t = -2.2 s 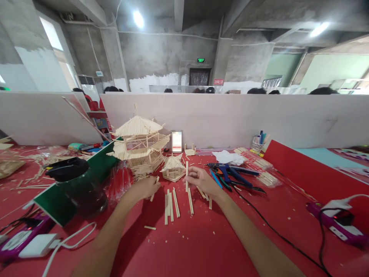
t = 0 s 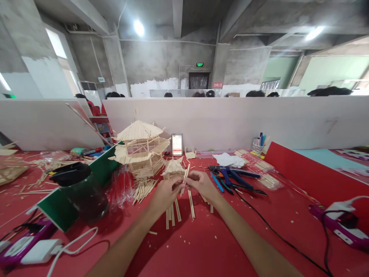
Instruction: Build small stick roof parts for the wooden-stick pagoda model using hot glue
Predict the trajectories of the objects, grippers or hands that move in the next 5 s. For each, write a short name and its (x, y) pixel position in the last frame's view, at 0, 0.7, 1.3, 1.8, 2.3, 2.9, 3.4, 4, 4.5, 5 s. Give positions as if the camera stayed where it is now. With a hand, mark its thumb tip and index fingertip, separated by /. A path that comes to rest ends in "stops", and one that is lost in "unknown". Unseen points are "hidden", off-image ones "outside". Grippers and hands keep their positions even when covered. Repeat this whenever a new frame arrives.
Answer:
flat wooden stick strip: (183, 183) (184, 182) (184, 182) (184, 182) (177, 182) (176, 183) (175, 184) (177, 184) (176, 181) (178, 179)
flat wooden stick strip: (186, 178) (187, 179) (188, 180) (188, 180) (194, 186) (200, 191) stops
blue hot glue gun: (222, 171) (222, 171) (222, 171) (222, 171) (222, 171) (222, 171) (223, 169) (221, 157) (212, 157) hidden
left hand: (184, 185)/(187, 183) (186, 184)/(185, 174) (186, 183)/(185, 173) (186, 184)/(187, 175) (183, 182)/(179, 179) (183, 183)/(180, 174) (181, 177)/(180, 176) (181, 178)/(179, 172) (179, 173)/(176, 166) (175, 169)/(176, 165)
right hand: (183, 179)/(185, 182) (183, 180)/(186, 185) (183, 180)/(186, 186) (184, 181)/(185, 186) (193, 184)/(190, 183) (200, 178)/(200, 176) (222, 176)/(226, 171) (225, 165)/(225, 165) (206, 168)/(209, 167) unknown

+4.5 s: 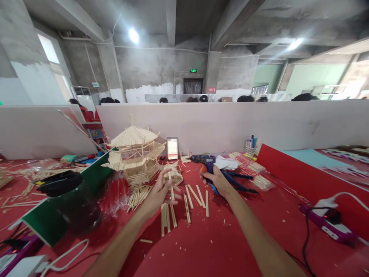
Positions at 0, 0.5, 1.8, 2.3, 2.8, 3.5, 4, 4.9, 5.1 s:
blue hot glue gun: (206, 161) hidden (194, 176) (193, 177) stops
left hand: (174, 178)/(171, 171) (170, 174)/(171, 170) (166, 172)/(173, 170) stops

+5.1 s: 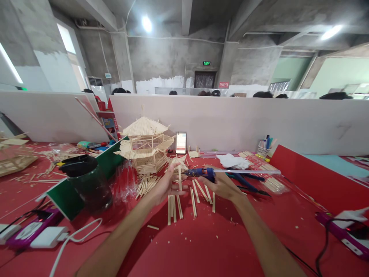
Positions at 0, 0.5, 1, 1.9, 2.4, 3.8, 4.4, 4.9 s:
flat wooden stick strip: (202, 191) (202, 191) (202, 191) (202, 191) (202, 191) (197, 180) (198, 170) (198, 171)
blue hot glue gun: (204, 173) (204, 172) (216, 161) (228, 158) (224, 169) stops
right hand: (200, 177)/(207, 180) (200, 177)/(207, 183) (217, 163)/(213, 171) (229, 167)/(232, 167) (226, 172)/(230, 167) (198, 181)/(199, 184) (196, 174)/(197, 174) (195, 169)/(196, 169)

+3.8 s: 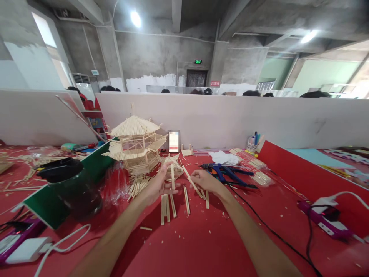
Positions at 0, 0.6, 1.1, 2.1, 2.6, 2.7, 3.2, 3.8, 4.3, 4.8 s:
flat wooden stick strip: (173, 177) (173, 177) (174, 177) (176, 178) (177, 179) (177, 179) (178, 179) (181, 175) stops
flat wooden stick strip: (190, 178) (190, 169) (190, 170) (180, 177) (180, 178) (180, 177) (180, 178) (183, 174) stops
left hand: (167, 164)/(172, 162) (168, 164)/(173, 163) (169, 165)/(174, 162) (173, 169)/(177, 164) (174, 170)/(179, 164) (175, 170)/(179, 164) (176, 171)/(179, 164) (186, 184)/(184, 168) (187, 185)/(190, 183) (186, 185)/(189, 184)
right hand: (191, 179)/(192, 182) (188, 173)/(189, 173) (187, 168)/(188, 168) (177, 179)/(181, 180) (177, 178)/(181, 180) (177, 179)/(181, 179) (176, 180)/(181, 178) (179, 177)/(179, 176) (182, 175)/(181, 171) (181, 175)/(182, 172)

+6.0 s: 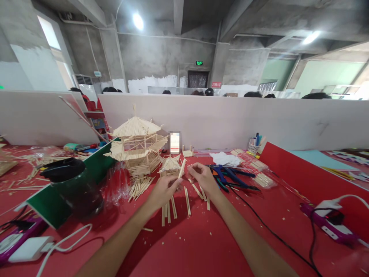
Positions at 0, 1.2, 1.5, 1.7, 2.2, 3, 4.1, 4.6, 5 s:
left hand: (183, 178)/(184, 188) (187, 185)/(183, 193) (187, 185)/(183, 194) (186, 185)/(184, 192) (187, 184)/(182, 194) (180, 181)/(182, 180) (178, 179)/(183, 173) (176, 175)/(179, 172) (178, 177)/(180, 176)
right hand: (187, 168)/(188, 171) (182, 175)/(181, 174) (181, 177)/(180, 175) (181, 177)/(179, 176) (181, 175)/(178, 174) (183, 170)/(181, 167) (192, 166)/(189, 162) (186, 173)/(188, 172) (192, 176)/(189, 180)

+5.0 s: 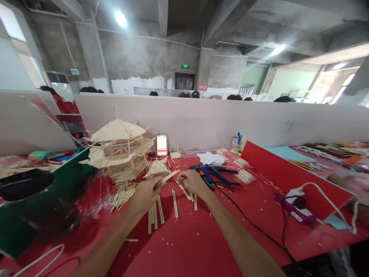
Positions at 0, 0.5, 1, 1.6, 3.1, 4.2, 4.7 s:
left hand: (164, 182)/(167, 180) (164, 182)/(166, 182) (165, 185)/(169, 180) (165, 184)/(169, 177) (163, 180)/(166, 176) (165, 183)/(168, 179) (159, 177)/(160, 171)
right hand: (179, 179)/(177, 183) (179, 174)/(182, 181) (190, 176)/(181, 165) (175, 179)/(172, 175) (174, 177)/(172, 171) (173, 179)/(171, 179) (179, 173)/(177, 170)

